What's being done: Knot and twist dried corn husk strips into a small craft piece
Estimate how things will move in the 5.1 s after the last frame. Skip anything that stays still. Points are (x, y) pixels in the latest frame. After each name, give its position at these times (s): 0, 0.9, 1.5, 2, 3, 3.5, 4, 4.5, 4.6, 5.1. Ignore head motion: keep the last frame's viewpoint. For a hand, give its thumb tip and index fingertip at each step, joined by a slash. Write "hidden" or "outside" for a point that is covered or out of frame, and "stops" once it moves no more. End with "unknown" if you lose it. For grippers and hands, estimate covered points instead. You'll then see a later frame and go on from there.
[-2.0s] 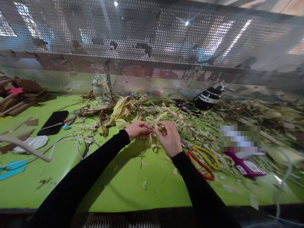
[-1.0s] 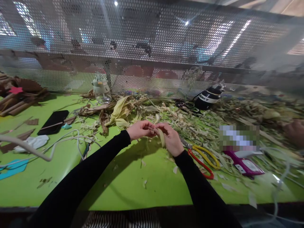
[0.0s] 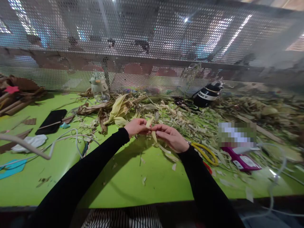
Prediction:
left hand: (152, 129)/(149, 126) (155, 131)/(153, 127) (159, 130)/(152, 124) (159, 132)/(154, 129) (156, 126)/(153, 125) (159, 129)/(151, 130) (159, 129)/(150, 126) (157, 128)/(156, 127) (157, 129)/(157, 128) (154, 132)/(157, 127)
right hand: (155, 132)/(152, 130) (154, 131)/(148, 128) (158, 127)/(154, 126) (157, 127)/(155, 126) (159, 122)/(155, 129) (158, 127)/(153, 127) stops

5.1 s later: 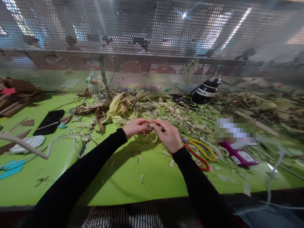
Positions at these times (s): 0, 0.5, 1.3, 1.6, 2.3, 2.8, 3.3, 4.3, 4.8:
knotted corn husk strips: (151, 126) (153, 128) (152, 135) (153, 123) (152, 128) (147, 128) (154, 121) (158, 127) (158, 126)
left hand: (151, 129)/(155, 124) (153, 131)/(154, 126) (154, 133)/(154, 128) (152, 124)/(152, 122) (153, 126)/(152, 114) (151, 123)/(151, 112) (154, 126)/(154, 118) (160, 135)/(159, 130) (157, 128)/(154, 127)
right hand: (154, 125)/(150, 124) (155, 127)/(155, 129) (151, 128)/(148, 129) (153, 125)/(155, 122) (147, 130)/(150, 132) (141, 143)/(142, 145) (154, 123)/(154, 122) (161, 119)/(158, 120) (164, 116)/(158, 119)

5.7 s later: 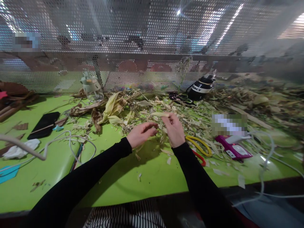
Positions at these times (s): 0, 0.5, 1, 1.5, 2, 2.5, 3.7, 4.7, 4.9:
knotted corn husk strips: (160, 122) (148, 131) (151, 125) (155, 126) (157, 126) (153, 123) (151, 123) (153, 127) (154, 127)
left hand: (155, 130)/(159, 127) (147, 122)/(150, 117) (153, 124)/(152, 120) (157, 126)/(154, 125) (156, 128)/(153, 126) (154, 127)/(146, 117) (152, 126)/(153, 124) (152, 127)/(154, 127) (153, 125)/(156, 128)
right hand: (162, 116)/(160, 118) (143, 134)/(148, 141) (154, 121)/(152, 122) (159, 117)/(156, 120) (160, 118)/(156, 120) (154, 124)/(152, 124) stops

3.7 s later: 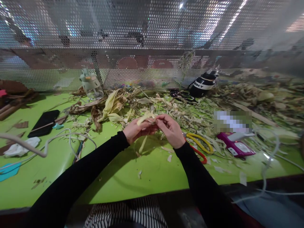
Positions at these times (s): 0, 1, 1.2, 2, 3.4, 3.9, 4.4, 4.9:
right hand: (156, 120)/(155, 120) (154, 121)/(153, 123) (155, 121)/(153, 122) (156, 122)/(155, 121) (161, 117)/(157, 119) (156, 121)/(156, 123) (158, 120)/(160, 123) (161, 118)/(161, 119)

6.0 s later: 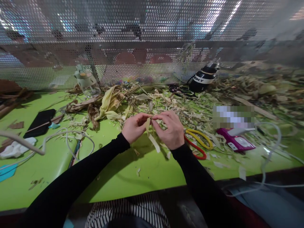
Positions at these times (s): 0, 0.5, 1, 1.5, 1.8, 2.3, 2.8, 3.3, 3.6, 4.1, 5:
knotted corn husk strips: (149, 123) (152, 124) (151, 123) (152, 122) (156, 125) (153, 127) (154, 125) (153, 120) (154, 118) (153, 121) (149, 125)
left hand: (154, 122)/(153, 118) (154, 120)/(151, 121) (152, 118)/(150, 119) (153, 120)/(151, 118) (153, 123)/(151, 115) (150, 122)/(151, 121) (148, 122)/(150, 121) (153, 123)/(151, 123) (155, 123)/(148, 123) (152, 124)/(153, 127) (151, 122)/(151, 123)
right hand: (154, 120)/(152, 119) (154, 123)/(155, 122) (153, 123)/(158, 123) (156, 122)/(157, 118) (159, 120)/(160, 119) (155, 122)/(158, 121) (154, 123)/(159, 119) (155, 122)/(160, 118) (157, 120)/(162, 117) (157, 120)/(162, 116) (152, 124)/(148, 120)

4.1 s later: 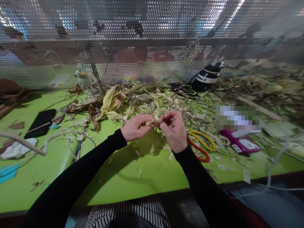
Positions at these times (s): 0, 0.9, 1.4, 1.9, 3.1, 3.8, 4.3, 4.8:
left hand: (155, 126)/(156, 128) (153, 123)/(153, 125) (154, 126)/(157, 128) (154, 122)/(155, 125) (156, 127)/(154, 130) (149, 118)/(151, 120) (151, 119)/(152, 123) (148, 120)/(145, 119)
right hand: (160, 122)/(165, 118) (154, 125)/(151, 122) (153, 126)/(151, 125) (154, 119)/(156, 113) (155, 119)/(156, 121) (154, 126)/(150, 127) (152, 136)/(149, 136) (154, 126)/(156, 119)

